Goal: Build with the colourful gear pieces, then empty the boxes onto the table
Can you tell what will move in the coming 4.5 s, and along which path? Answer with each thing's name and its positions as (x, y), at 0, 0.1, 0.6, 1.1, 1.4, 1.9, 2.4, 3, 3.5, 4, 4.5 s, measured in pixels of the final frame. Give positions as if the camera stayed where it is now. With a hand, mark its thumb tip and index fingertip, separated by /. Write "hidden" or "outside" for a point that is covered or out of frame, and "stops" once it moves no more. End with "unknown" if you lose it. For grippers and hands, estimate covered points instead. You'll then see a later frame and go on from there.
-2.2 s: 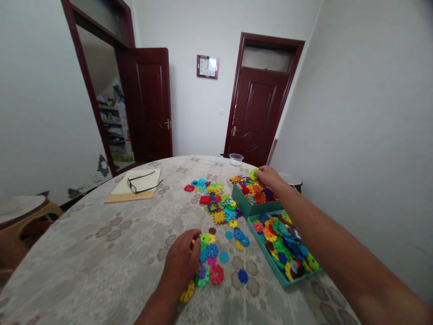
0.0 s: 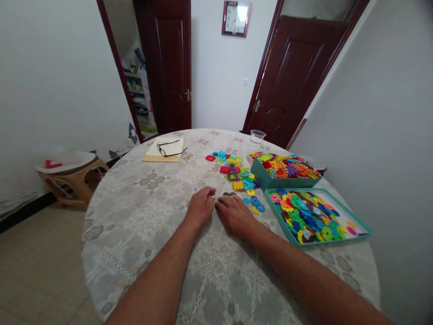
handful of yellow and green gears: hidden hidden (236, 213) (237, 214) (234, 211) (236, 213) (237, 214) (237, 212) (234, 210) (282, 189) hidden
left hand: (210, 198)/(217, 193) (214, 201)/(221, 196) (235, 222)/(234, 205) (237, 225)/(235, 208) (235, 222)/(233, 202) (233, 222)/(229, 211) (231, 219)/(234, 209) (225, 215)/(234, 202) (226, 213)/(238, 194) (230, 215)/(234, 200) (224, 224)/(227, 215)
right hand: (219, 212)/(215, 209) (225, 210)/(221, 208) (260, 232)/(258, 225) (249, 220)/(248, 223) (242, 206)/(240, 192) (239, 217)/(235, 206) (240, 216)/(236, 209) (239, 213)/(237, 213) (236, 214)/(233, 208) (283, 192)/(281, 187) (287, 194)/(285, 192)

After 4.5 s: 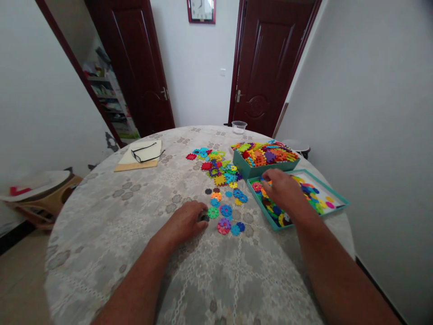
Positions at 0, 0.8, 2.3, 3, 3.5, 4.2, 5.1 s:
handful of red and blue gears: (224, 226) (222, 227) (218, 207) (271, 185) hidden hidden hidden
left hand: (205, 224)/(208, 214) (206, 230)/(210, 226) (214, 215)/(221, 198) (214, 219)/(220, 212) (214, 220)/(216, 207) (221, 233)/(218, 209) (216, 222)/(219, 207)
right hand: (264, 183)/(263, 180) (236, 233)/(230, 231) (221, 214)/(220, 213) (277, 175)/(273, 169) (233, 203)/(228, 196) (236, 212)/(236, 207) (225, 215)/(226, 211)

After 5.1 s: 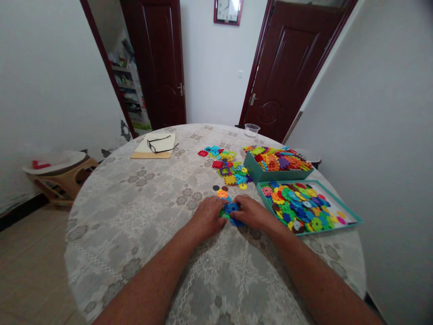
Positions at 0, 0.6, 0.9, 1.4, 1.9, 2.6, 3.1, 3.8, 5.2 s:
handful of blue and green gears: (230, 211) (230, 212) (232, 213) (282, 190) hidden hidden hidden hidden hidden
small bunch of dark blue and yellow gears: hidden hidden hidden (239, 224) (239, 224) (236, 222) (236, 220) (236, 221) (253, 196)
left hand: (224, 220)/(228, 206) (221, 220)/(229, 203) (224, 218)/(237, 201) (238, 239)/(241, 217) (237, 232)/(239, 225) (233, 229)/(233, 224) (232, 228)/(237, 217) (231, 228)/(236, 219) (236, 232)/(238, 221)
right hand: (233, 214)/(234, 210) (234, 217)/(235, 211) (234, 220)/(230, 213) (279, 191)/(280, 193) (264, 201)/(260, 198) (242, 221)/(242, 220) (247, 214)/(240, 211) (242, 221)/(239, 221) (254, 198)/(249, 195)

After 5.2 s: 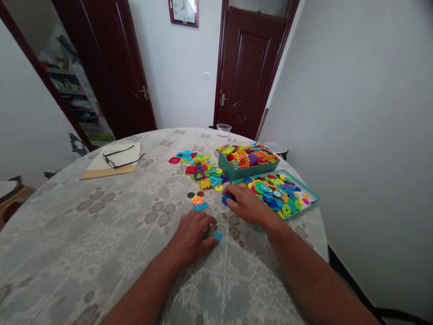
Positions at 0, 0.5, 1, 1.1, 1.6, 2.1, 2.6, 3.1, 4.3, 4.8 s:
orange gear: (198, 200) (198, 200) (198, 200) (198, 200) (197, 201) (197, 202) (201, 211) (199, 215) (200, 215) (200, 210)
left hand: (215, 239)/(216, 227) (221, 244)/(220, 235) (208, 235)/(206, 232) (203, 229)/(204, 226) (192, 214)/(196, 195) (201, 214)/(204, 197) (203, 222)/(207, 206) (197, 225)/(197, 214) (198, 223)/(201, 197) (201, 222)/(205, 200)
right hand: (228, 200)/(223, 198) (257, 179)/(254, 175) (219, 237)/(217, 233) (219, 238)/(216, 233) (202, 223)/(202, 222) (210, 210)/(209, 210) (209, 212)/(205, 208) (209, 215)/(203, 208) (202, 219)/(200, 221) (205, 212)/(205, 213)

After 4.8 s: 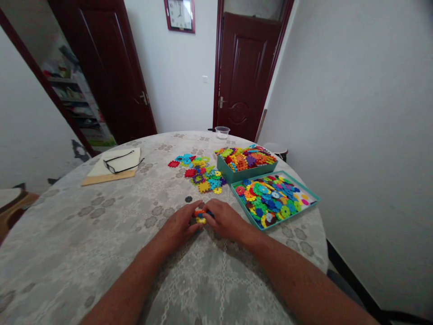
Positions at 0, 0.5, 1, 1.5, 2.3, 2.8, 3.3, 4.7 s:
small yellow gear: (201, 219) (202, 219) (203, 220) (203, 221) (198, 220) (209, 212) (209, 212) hidden
small black disc: (188, 199) (188, 199) (188, 199) (188, 199) (188, 199) (189, 200) hidden (216, 215)
left hand: (200, 225)/(204, 203) (197, 234)/(202, 221) (194, 229)/(198, 221) (199, 228)/(196, 224) (205, 227)/(195, 226) (190, 206)/(191, 199) (195, 202)/(193, 199) (215, 225)/(209, 222)
right hand: (205, 215)/(204, 216) (275, 177)/(276, 176) (205, 226)/(205, 219) (204, 226)/(202, 220) (201, 218)/(198, 219) (210, 205)/(206, 209) stops

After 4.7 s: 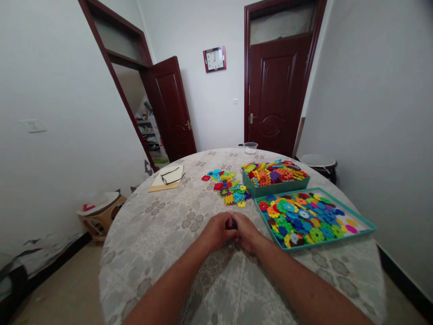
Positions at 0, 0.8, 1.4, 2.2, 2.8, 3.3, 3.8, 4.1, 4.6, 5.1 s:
pile of colourful square gear pieces: (228, 188) (228, 188) (228, 188) (228, 189) (230, 192) (233, 199) (233, 215) stops
lime green ring piece: hidden hidden hidden (227, 167) (227, 167) (227, 167) (227, 167) (227, 167) (235, 175) (231, 186)
left hand: (234, 234)/(228, 230) (234, 223)/(230, 225) (228, 222)/(225, 227) (218, 178)/(212, 170) (228, 171)/(222, 168) (236, 189)/(233, 182) (234, 204)/(231, 197) (226, 187)/(226, 183) (240, 183)/(239, 179) (235, 199)/(234, 200)
right hand: (229, 213)/(228, 220) (226, 215)/(227, 217) (295, 185)/(293, 182) (224, 238)/(218, 235) (227, 245)/(220, 239) (225, 240)/(219, 237) (223, 241)/(217, 239) stops

